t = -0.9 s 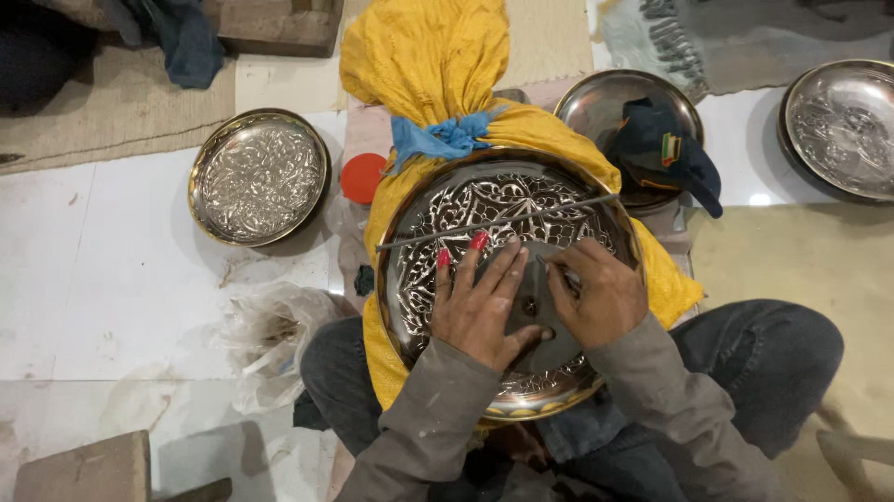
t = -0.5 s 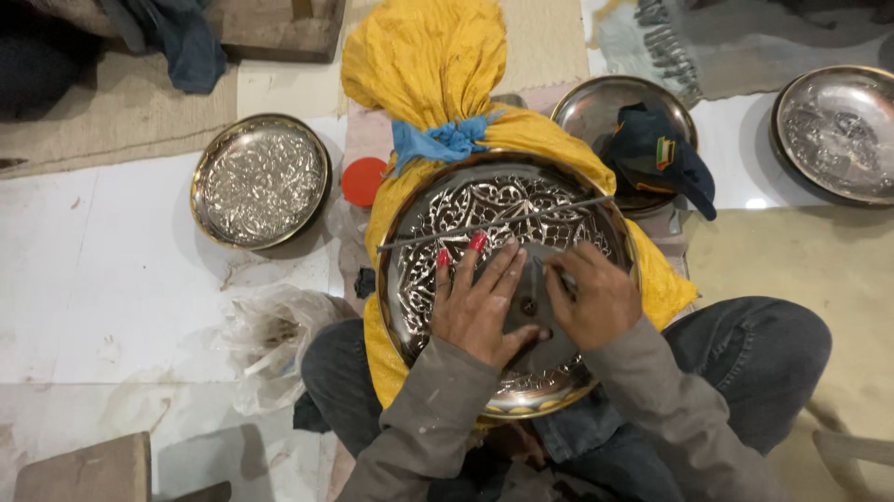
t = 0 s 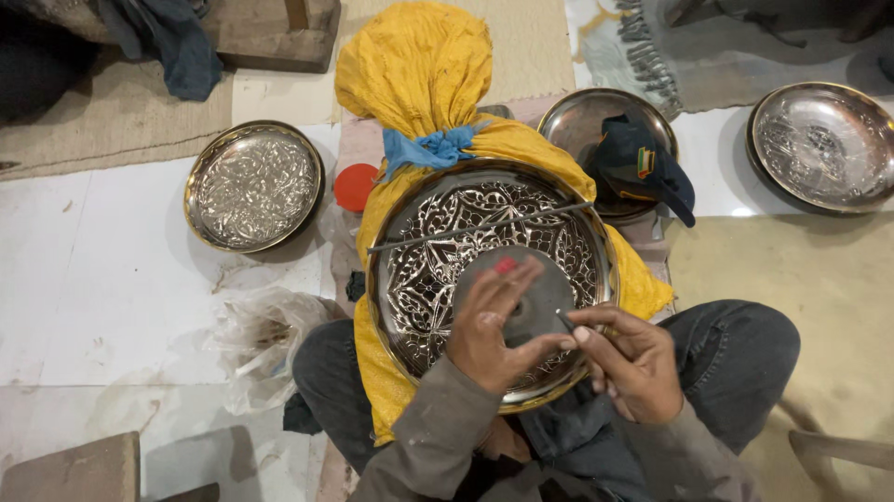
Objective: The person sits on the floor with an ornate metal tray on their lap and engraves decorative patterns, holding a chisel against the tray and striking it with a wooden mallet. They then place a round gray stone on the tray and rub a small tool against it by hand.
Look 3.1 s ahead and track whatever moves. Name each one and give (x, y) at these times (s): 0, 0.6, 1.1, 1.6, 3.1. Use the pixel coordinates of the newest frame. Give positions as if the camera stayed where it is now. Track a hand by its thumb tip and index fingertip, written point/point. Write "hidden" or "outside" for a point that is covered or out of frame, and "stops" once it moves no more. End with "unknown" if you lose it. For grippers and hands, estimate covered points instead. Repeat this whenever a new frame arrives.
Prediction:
small dark metal engraving tool: (567, 322) (554, 325) (551, 330) (555, 321) (572, 325)
left hand: (569, 348)/(535, 264) (565, 313)/(556, 305) (538, 293)/(559, 306) (554, 325)/(556, 306) (541, 345)/(512, 254)
right hand: (587, 333)/(575, 318) (569, 332)/(559, 324) (571, 331)/(551, 319) (575, 322)/(557, 322) (563, 317)/(563, 302)

